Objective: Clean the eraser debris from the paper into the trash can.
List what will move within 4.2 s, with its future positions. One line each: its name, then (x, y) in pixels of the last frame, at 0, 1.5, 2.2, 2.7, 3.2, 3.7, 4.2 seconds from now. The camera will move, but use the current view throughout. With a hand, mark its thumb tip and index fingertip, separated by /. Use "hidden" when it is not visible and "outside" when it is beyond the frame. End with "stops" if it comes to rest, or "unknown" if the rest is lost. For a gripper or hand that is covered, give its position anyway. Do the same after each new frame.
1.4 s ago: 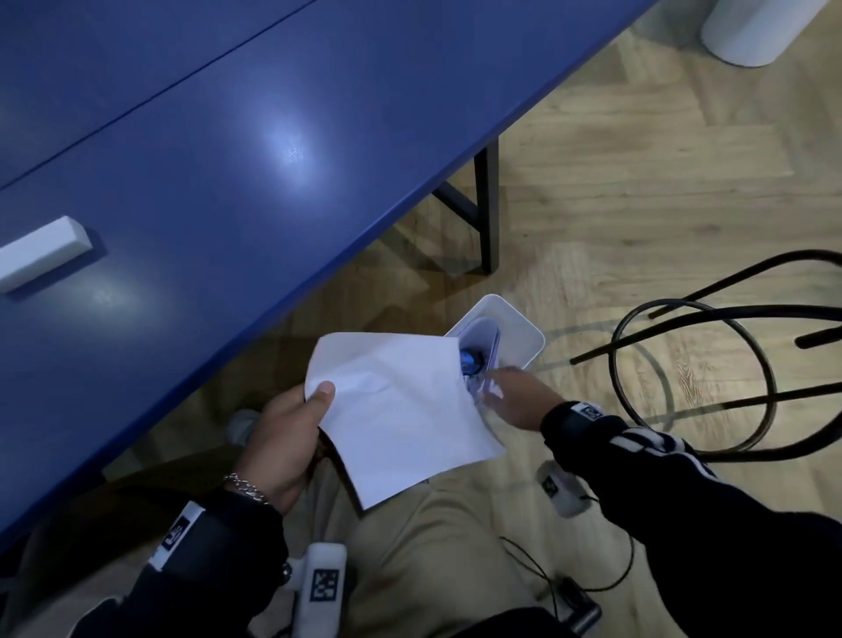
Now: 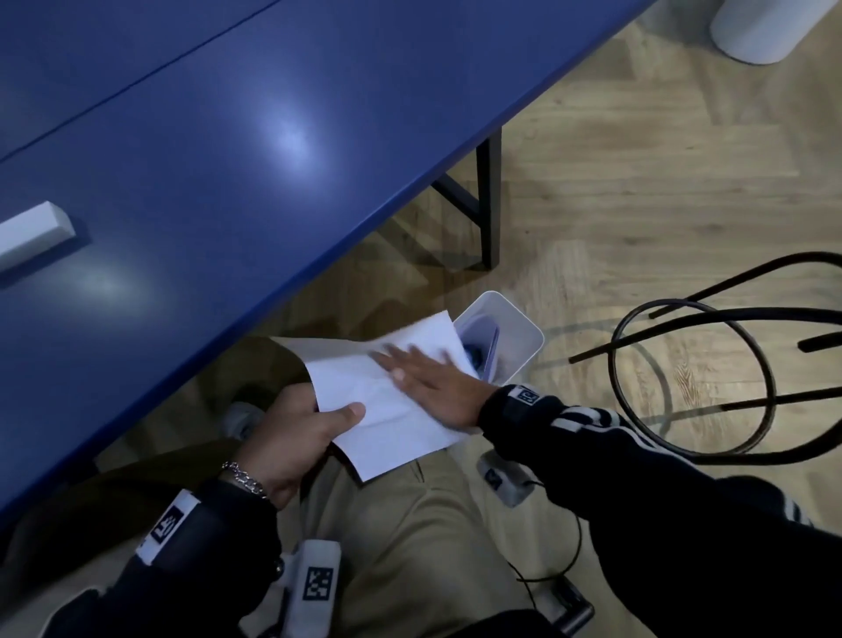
white sheet of paper: (387, 396) (446, 348) (201, 314) outside outside outside outside
left hand: (357, 408)/(366, 388) (353, 347)/(356, 366) outside unknown
right hand: (394, 382)/(374, 361) (528, 347)/(522, 346) (494, 272)/(459, 248) outside outside outside outside

